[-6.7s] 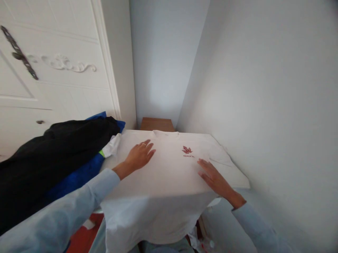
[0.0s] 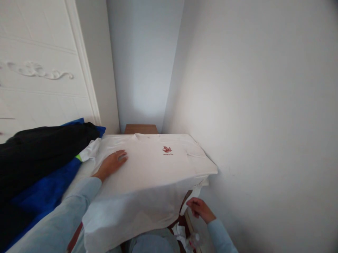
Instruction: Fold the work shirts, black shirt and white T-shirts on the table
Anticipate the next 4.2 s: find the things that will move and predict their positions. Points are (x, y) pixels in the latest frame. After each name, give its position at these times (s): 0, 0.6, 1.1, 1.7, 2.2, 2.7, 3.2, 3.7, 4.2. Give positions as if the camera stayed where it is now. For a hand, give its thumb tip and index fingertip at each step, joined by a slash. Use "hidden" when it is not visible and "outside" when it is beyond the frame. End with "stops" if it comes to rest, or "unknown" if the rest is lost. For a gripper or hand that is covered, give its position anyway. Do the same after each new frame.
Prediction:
left hand: (126, 156)/(126, 154) (126, 157)/(126, 154) (127, 157)/(127, 154) (126, 157)/(127, 154) (126, 157)/(127, 154) (126, 157)/(127, 155) (161, 157)/(160, 149) stops
right hand: (186, 202)/(186, 207) (202, 154)/(204, 157) (198, 152)/(201, 153) (180, 148)/(180, 144) (182, 157)/(178, 153) (181, 145)/(175, 144) (170, 141)/(167, 142) (178, 137)/(176, 138) (175, 140)/(173, 142)

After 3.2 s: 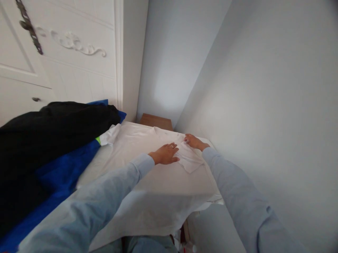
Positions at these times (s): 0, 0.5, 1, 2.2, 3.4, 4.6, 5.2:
left hand: (178, 160)/(177, 150) (177, 156)/(175, 149) (176, 157)/(175, 150) (176, 156)/(174, 149) (176, 159)/(177, 152) (177, 159)/(177, 153) (168, 151)/(167, 146)
right hand: (188, 142)/(184, 143) (196, 140)/(194, 141) (193, 143)/(191, 144) (207, 164)/(204, 164) (185, 161)/(184, 157) (186, 146)/(186, 141) (189, 149)/(188, 145)

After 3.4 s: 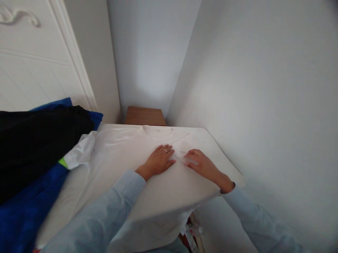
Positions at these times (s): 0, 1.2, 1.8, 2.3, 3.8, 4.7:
white T-shirt with red leaf logo: (148, 191) (152, 187) (157, 187) (155, 183) (143, 182) (144, 180)
left hand: (174, 161)/(174, 151) (176, 161)/(174, 152) (163, 155)/(162, 148) (80, 149)/(76, 151) (100, 157)/(104, 149) (94, 157)/(102, 151)
right hand: (185, 161)/(183, 156) (183, 141)/(182, 134) (186, 143)/(184, 138) unknown

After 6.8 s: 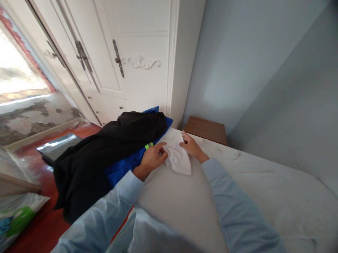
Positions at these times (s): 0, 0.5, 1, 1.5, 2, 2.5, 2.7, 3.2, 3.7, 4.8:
white T-shirt with red leaf logo: (193, 195) (193, 196) (193, 196) (193, 197) (193, 198) (193, 199) (193, 198) (189, 198) (187, 199) (188, 208)
left hand: (165, 154)/(167, 145) (162, 152)/(163, 139) (164, 146)/(164, 142) (166, 148)/(168, 145) (163, 154)/(169, 151) (164, 155)/(169, 149) (165, 156)/(169, 149) (167, 157)/(169, 149) (168, 165)/(173, 155) (176, 175)/(173, 155)
right hand: (179, 143)/(181, 129) (178, 142)/(179, 132) (182, 144)/(181, 138) (178, 149)/(183, 138) (190, 152)/(187, 138) (180, 152)/(175, 144) (184, 147)/(180, 145) (169, 149)/(168, 142) (170, 144)/(170, 136) (197, 162)/(186, 161)

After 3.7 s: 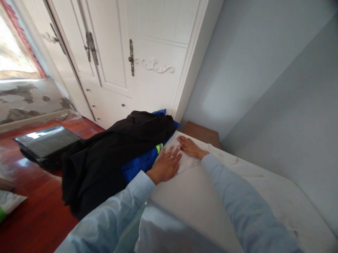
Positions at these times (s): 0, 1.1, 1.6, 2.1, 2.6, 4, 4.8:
white T-shirt with red leaf logo: (194, 198) (197, 206) (199, 210) (208, 213) (203, 204) (202, 206) (211, 213)
left hand: (178, 166)/(182, 156) (186, 175)/(182, 157) (180, 161)/(177, 154) (178, 161)/(179, 152) (186, 156)/(187, 148) (188, 152)/(188, 145) (167, 190)/(168, 179)
right hand: (178, 146)/(176, 138) (204, 164)/(193, 163) (196, 177)/(184, 171) (227, 182)/(222, 170) (207, 152)/(200, 146) (210, 168)/(206, 158) outside

